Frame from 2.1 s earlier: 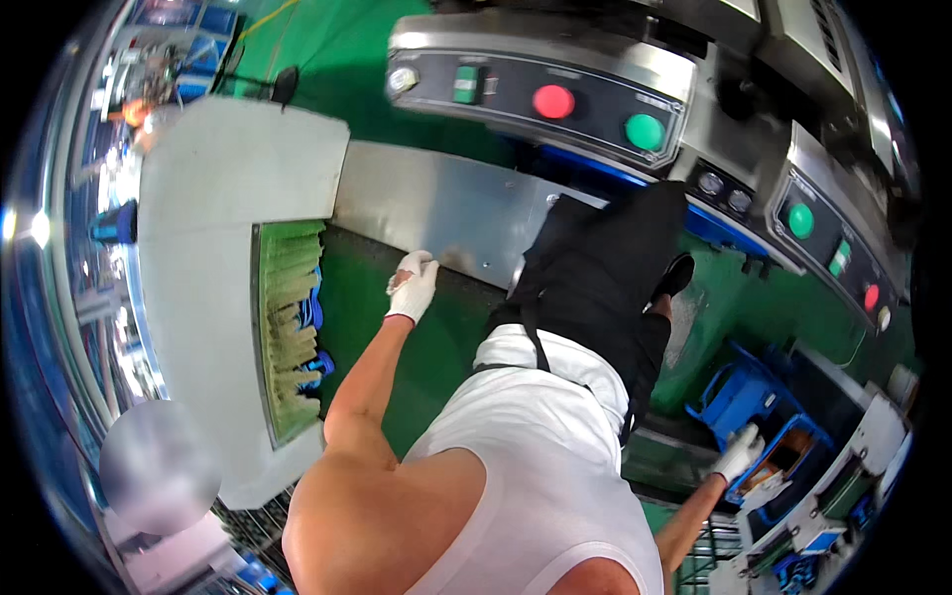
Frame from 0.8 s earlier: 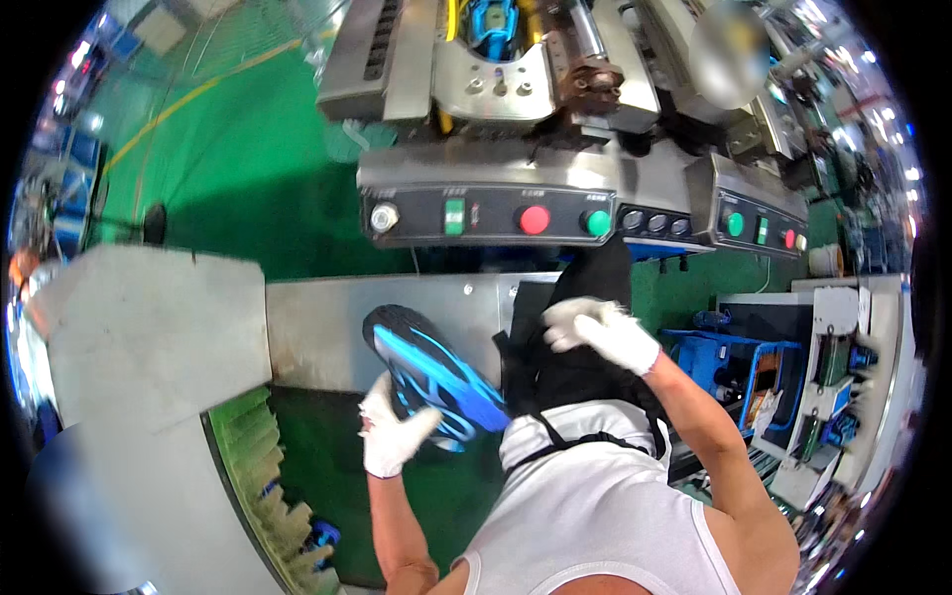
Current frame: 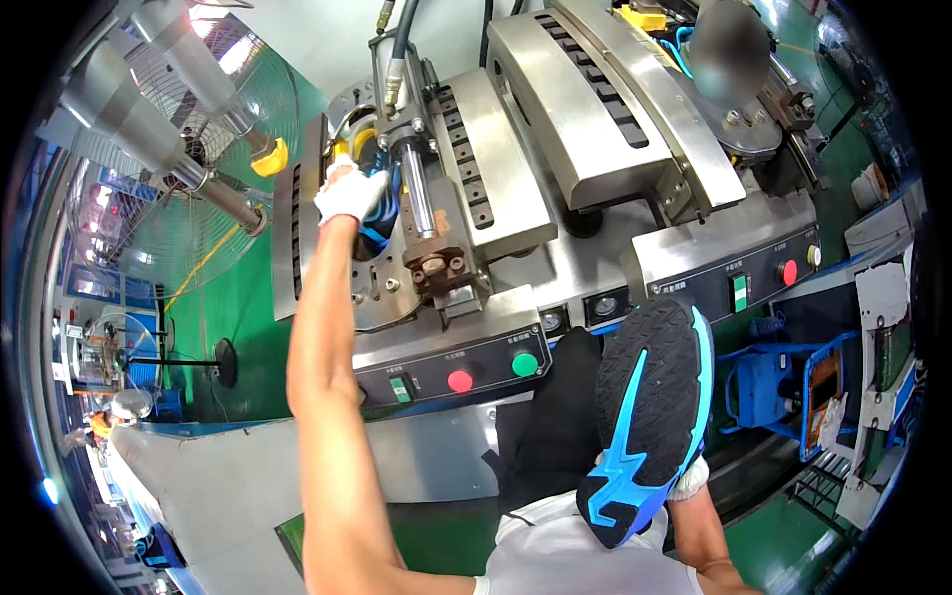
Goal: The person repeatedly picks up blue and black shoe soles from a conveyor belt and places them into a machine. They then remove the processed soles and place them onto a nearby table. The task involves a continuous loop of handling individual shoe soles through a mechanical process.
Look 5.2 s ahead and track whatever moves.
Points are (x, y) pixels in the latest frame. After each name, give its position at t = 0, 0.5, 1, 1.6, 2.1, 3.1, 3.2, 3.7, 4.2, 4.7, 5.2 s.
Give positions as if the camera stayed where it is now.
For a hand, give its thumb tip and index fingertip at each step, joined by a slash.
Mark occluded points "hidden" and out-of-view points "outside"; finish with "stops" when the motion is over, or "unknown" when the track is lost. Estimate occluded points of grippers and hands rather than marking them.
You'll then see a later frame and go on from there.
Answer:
blue and black sneaker: (649, 421) (580, 380) (339, 205) (372, 185) (335, 151) stops
blue and black sneaker: (375, 201) (283, 321) (384, 479) (381, 461) (388, 474) (875, 399) (901, 374) hidden hidden hidden hidden
blue and black sneaker: outside outside outside outside outside outside outside outside outside outside (413, 555)
left hand: (386, 174)/(346, 162) (271, 352)/(239, 333) (401, 493)/(377, 486) (405, 480)/(378, 473) (388, 482)/(375, 469) (744, 491)/(784, 468) (707, 478)/(734, 452) (602, 457)/(602, 432) (414, 550)/(399, 553) outside (409, 563)/(404, 563)
right hand: (671, 417)/(649, 404) (650, 414)/(640, 402) (346, 167)/(364, 159) (366, 170)/(385, 153) (514, 379)/(499, 337) (867, 417)/(869, 411) (900, 368)/(903, 378) (883, 340)/(886, 345) (703, 376)/(720, 349) (704, 328)/(704, 295) (647, 395)/(644, 360)

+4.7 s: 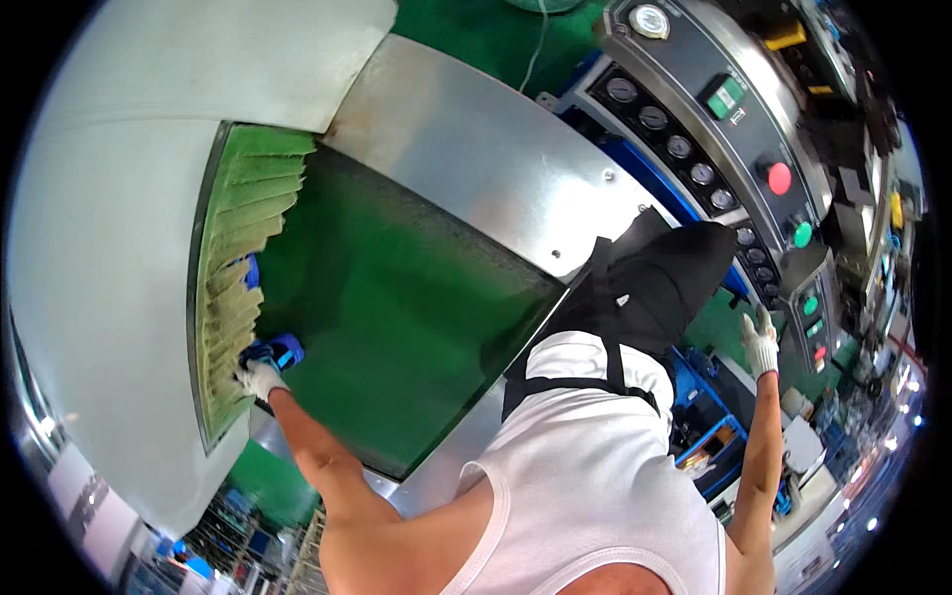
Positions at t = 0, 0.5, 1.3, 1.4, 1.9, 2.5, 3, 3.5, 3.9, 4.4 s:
blue and black sneaker: (272, 356) (364, 294) (801, 324) (755, 396) (741, 381) (789, 388) (878, 250) (860, 236) (891, 258) (891, 258)
blue and black sneaker: (893, 250) (893, 250) (893, 250) (893, 250) (856, 218) (893, 320) (737, 304) (736, 293) (731, 309) (761, 430)
left hand: (247, 354)/(239, 363) (345, 303)/(332, 298) (762, 378)/(782, 370) (805, 387)/(830, 381) (873, 224)/(877, 204) (906, 293)/(913, 293) (687, 318)/(708, 329) (687, 312)/(710, 319) (688, 307)/(709, 319) (748, 429)/(761, 444)
right hand: (746, 323)/(761, 307) (714, 322)/(731, 299) (698, 349)/(711, 333) (723, 381)/(727, 364) (705, 402)/(692, 396) (758, 404)/(755, 401) (882, 251)/(875, 257) (860, 224)/(865, 236) (763, 259)/(798, 255) (690, 420)/(727, 429)

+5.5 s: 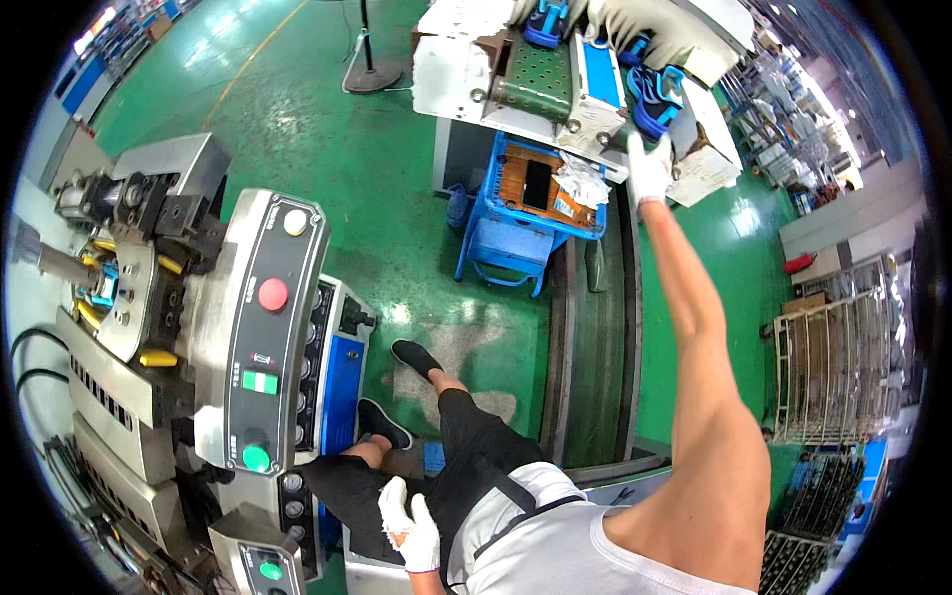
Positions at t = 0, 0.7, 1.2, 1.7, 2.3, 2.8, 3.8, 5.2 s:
blue and black sneaker: (150, 532) (150, 532) (150, 532) (150, 532) (150, 532) (148, 540) outside outside
blue and black sneaker: hidden outside outside outside (326, 577) (351, 544) (146, 511) (147, 560)
left hand: (417, 499)/(401, 485) outside outside outside (172, 562)/(147, 562) (133, 534)/(123, 539) outside outside
right hand: (626, 136)/(657, 137) (433, 358)/(418, 325) (408, 336)/(394, 309) (357, 560)/(350, 545) (347, 566)/(307, 545) (366, 536)/(337, 505) (130, 520)/(131, 506) (369, 578)/(302, 557)

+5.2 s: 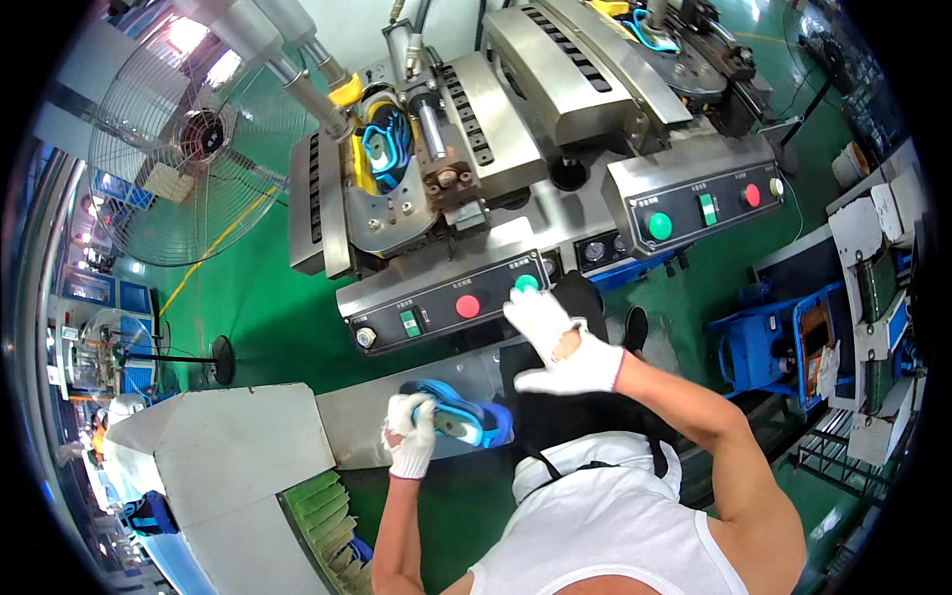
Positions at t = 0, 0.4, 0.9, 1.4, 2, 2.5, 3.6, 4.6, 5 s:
blue and black sneaker: (455, 416) (676, 381) (867, 312) (891, 276) hidden hidden (900, 265) stops
blue and black sneaker: (650, 30) (650, 30) (650, 30) (650, 30) (650, 30) (650, 30) (650, 30) (622, 78) (634, 63)
blue and black sneaker: outside outside outside outside outside outside (430, 480) (718, 323) (719, 337)
left hand: (432, 404)/(428, 401) (693, 344)/(688, 335) (685, 393)/(711, 362) (626, 397)/(637, 368) (428, 448)/(420, 443) outside (425, 479)/(417, 475) (630, 52)/(611, 35) (631, 25)/(622, 15)
right hand: (524, 385)/(513, 311) (646, 424)/(679, 359) (863, 324)/(865, 336) (881, 274)/(884, 299) (648, 322)/(656, 295) (634, 292)/(634, 261) (486, 459)/(465, 419) (726, 363)/(718, 360) (734, 386)/(722, 366)

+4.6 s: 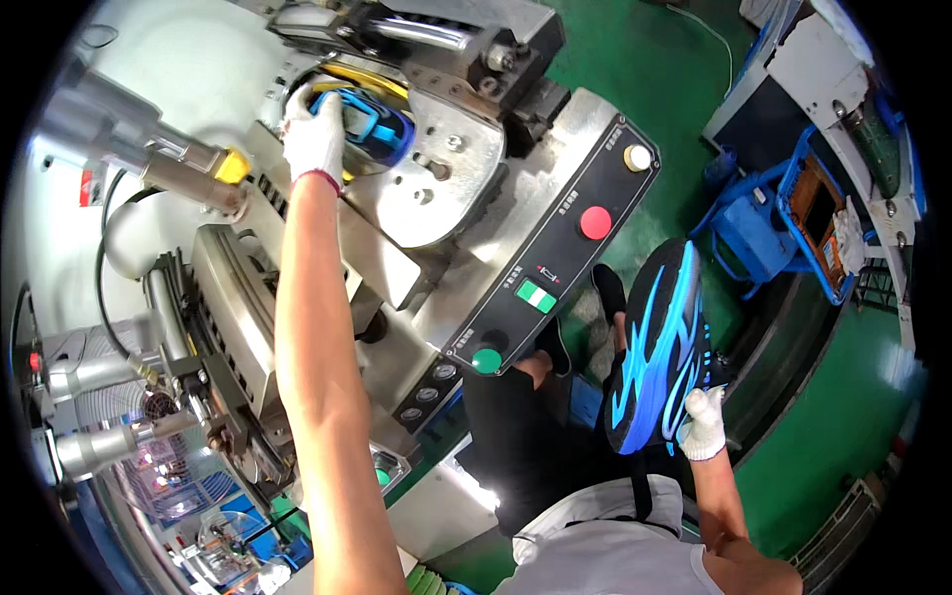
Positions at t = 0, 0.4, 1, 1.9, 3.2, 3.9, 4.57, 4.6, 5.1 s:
blue and black sneaker: (361, 123) (334, 119) (466, 524) (461, 491) hidden hidden hidden hidden hidden
blue and black sneaker: (660, 350) (671, 358) (361, 116) (353, 119) (288, 101) stops
left hand: (335, 94)/(309, 88) (279, 94)/(268, 85) (502, 503)/(506, 491) (517, 511)/(512, 488) (762, 503)/(798, 496) (609, 483)/(612, 459) (466, 538)/(465, 537) (466, 546)/(463, 545) (487, 585)/(480, 593)
right hand: (688, 394)/(688, 365) (710, 409)/(699, 364) (436, 97)/(462, 61) (346, 112)/(365, 68) (688, 492)/(771, 448) unknown

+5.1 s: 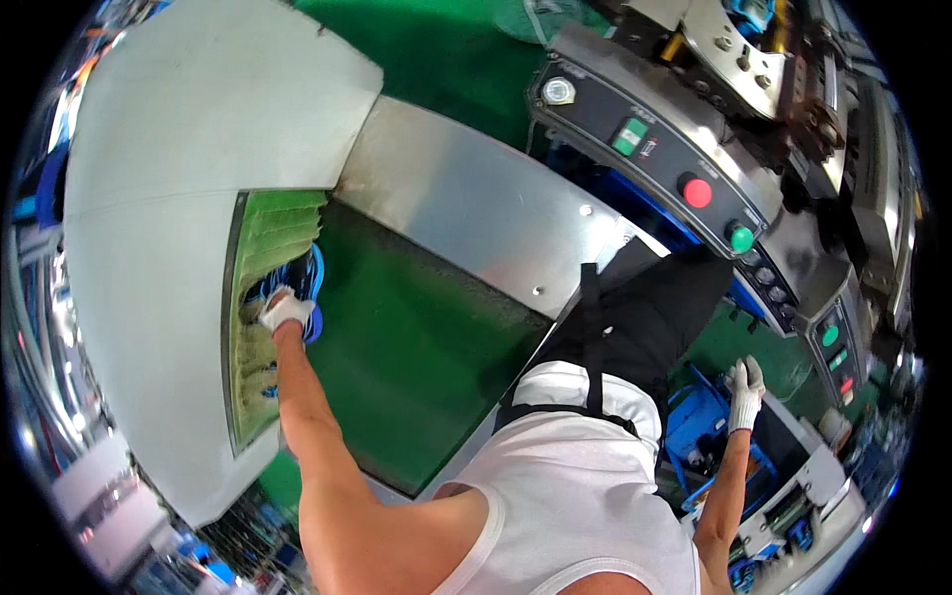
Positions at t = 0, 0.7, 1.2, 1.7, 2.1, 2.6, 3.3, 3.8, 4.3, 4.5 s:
blue and black sneaker: (753, 12) (753, 12) (721, 5) outside (451, 175) (444, 203) (462, 209) (645, 302) (762, 497) (784, 528)
blue and black sneaker: (296, 292) (671, 338) (768, 390) (775, 350) (847, 111) (734, 16) (769, 16) (769, 16) hidden hidden
left hand: (312, 299)/(287, 293) (586, 228)/(590, 180) (746, 11)/outside unknown
right hand: (742, 363)/(747, 357) (682, 280)/(647, 273) (735, 422)/(719, 365) (751, 420)/(765, 364) (854, 150)/(843, 125) outside/(746, 5) (700, 212)/(750, 163) (630, 391)/(686, 316) (747, 508)/(751, 508) (785, 524)/(773, 537)

